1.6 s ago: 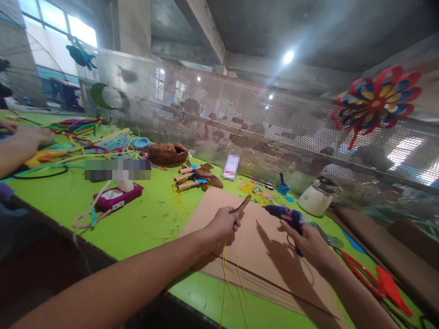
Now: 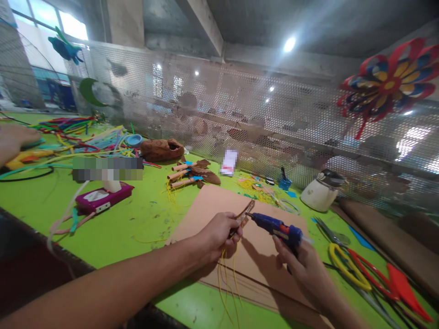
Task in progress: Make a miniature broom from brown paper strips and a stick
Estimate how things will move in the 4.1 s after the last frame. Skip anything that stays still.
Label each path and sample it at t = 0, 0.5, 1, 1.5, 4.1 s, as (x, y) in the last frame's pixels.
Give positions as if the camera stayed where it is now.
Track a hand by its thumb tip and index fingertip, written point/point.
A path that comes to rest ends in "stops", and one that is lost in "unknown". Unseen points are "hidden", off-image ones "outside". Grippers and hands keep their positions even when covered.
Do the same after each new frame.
blue hot glue gun: (280, 229) (281, 228) (286, 223) (291, 220) (287, 213)
right hand: (275, 240)/(280, 261) (277, 238)/(282, 262) (282, 232)/(284, 249) (284, 230)/(285, 242) (283, 219)/(280, 214)

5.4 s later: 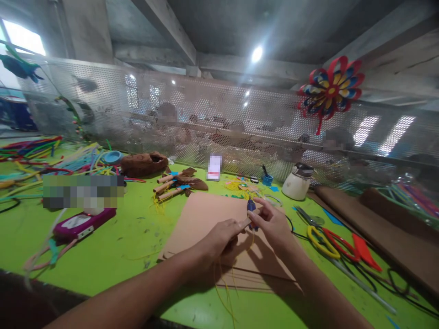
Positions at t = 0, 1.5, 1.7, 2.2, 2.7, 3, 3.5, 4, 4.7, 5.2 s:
brown paper broom piece with yellow string: (240, 228) (242, 233) (244, 234) (244, 238) (222, 210) (223, 210) (220, 208) (222, 208) (230, 212) (220, 208)
left hand: (243, 226)/(241, 238) (244, 235)/(246, 248) (244, 237)/(247, 252) (251, 238)/(251, 248) (226, 205)/(228, 211) (227, 203)/(228, 208) (223, 206)/(227, 209) (223, 205)/(228, 208) (230, 210)/(238, 216) (221, 206)/(229, 212)
right hand: (249, 213)/(252, 200) (251, 216)/(245, 214) (251, 217)/(246, 214) (250, 214)/(244, 217) (228, 237)/(227, 243) (221, 235)/(223, 244) (224, 237)/(225, 250) (217, 260)/(217, 272) unknown

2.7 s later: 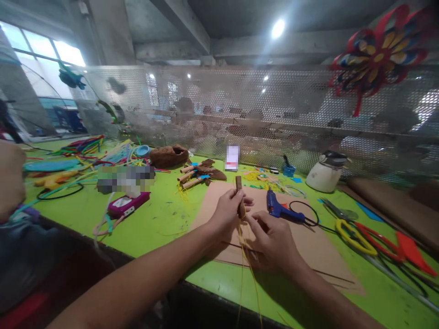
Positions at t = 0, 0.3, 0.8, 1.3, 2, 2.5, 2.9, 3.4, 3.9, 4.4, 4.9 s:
left hand: (244, 191)/(246, 197) (245, 189)/(246, 194) (241, 192)/(246, 195) (241, 191)/(246, 194) (249, 196)/(257, 202) (240, 192)/(248, 198) (246, 196)/(252, 204) (246, 198)/(251, 203) (249, 199)/(255, 204) (246, 201)/(252, 205) (242, 196)/(253, 206)
right hand: (247, 221)/(246, 226) (239, 219)/(242, 228) (243, 221)/(244, 232) (236, 241)/(236, 251) unknown

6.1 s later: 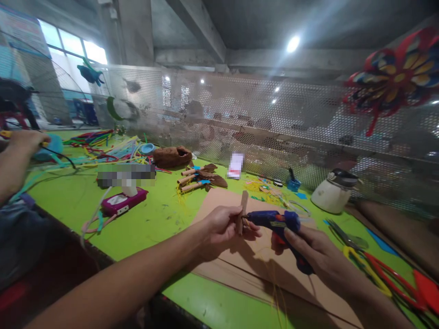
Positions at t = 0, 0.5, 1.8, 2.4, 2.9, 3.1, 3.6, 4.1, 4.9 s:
blue hot glue gun: (279, 223) (278, 223) (279, 226) (279, 229) (278, 230) stops
left hand: (242, 209)/(257, 224) (243, 210)/(257, 223) (246, 214)/(258, 229) stops
right hand: (283, 232)/(278, 250) (282, 231)/(277, 247) (284, 235)/(285, 257) (285, 238)/(286, 259) (283, 240)/(286, 263) (283, 241)/(286, 264) (281, 244)/(285, 266) (283, 243)/(288, 268) (285, 243)/(289, 266)

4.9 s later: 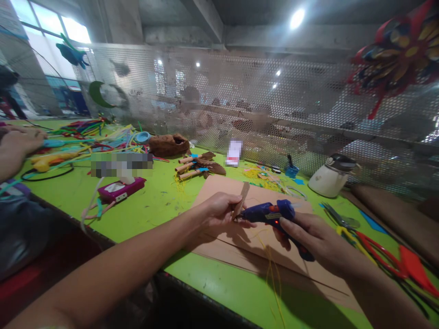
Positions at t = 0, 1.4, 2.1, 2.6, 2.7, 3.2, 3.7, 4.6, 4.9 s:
brown paper broom piece with yellow string: (241, 201) (241, 202) (241, 202) (241, 202) (242, 201) (242, 199) (248, 196) (241, 202) (246, 203)
blue hot glue gun: (274, 214) (274, 213) (272, 214) (287, 194) (292, 190) (273, 200) (277, 204) stops
left hand: (244, 200)/(250, 208) (244, 199)/(250, 209) (245, 200)/(249, 208) (244, 200)/(248, 209) (243, 199)/(249, 209) (244, 197)/(251, 205) (254, 200)/(262, 208) (247, 197)/(246, 202) (253, 199)/(253, 207)
right hand: (280, 222)/(283, 244) (280, 220)/(280, 240) (279, 221)/(278, 242) (291, 203)/(286, 218) (292, 197)/(288, 209) (279, 202)/(276, 201) (241, 213)/(246, 228) (237, 221)/(241, 234) (244, 213)/(247, 234)

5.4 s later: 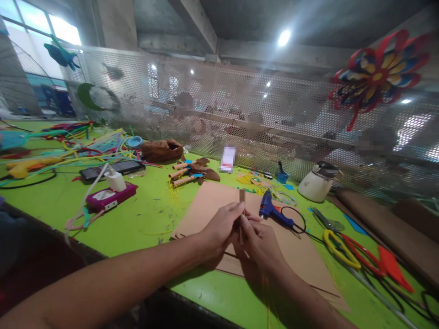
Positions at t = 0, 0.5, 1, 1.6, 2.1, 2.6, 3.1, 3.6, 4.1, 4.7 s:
brown paper broom piece with yellow string: (241, 214) (239, 211) (238, 211) (244, 205) (239, 208) (234, 214) (234, 213) (238, 218) stops
left hand: (248, 207)/(248, 215) (241, 204)/(246, 212) (244, 205)/(242, 212) (254, 213)/(249, 209) (242, 195)/(246, 207) (237, 198)/(242, 208) (238, 197)/(241, 208) (244, 200)/(246, 209) (238, 201)/(242, 208) (237, 195)/(239, 201)
right hand: (242, 218)/(245, 242) (237, 225)/(234, 238) (237, 227)/(240, 243) (241, 224)/(241, 235) (238, 231)/(241, 241) (235, 236)/(231, 244) (234, 235)/(233, 244) (235, 228)/(237, 242) (233, 231)/(231, 246) (234, 235)/(238, 248)

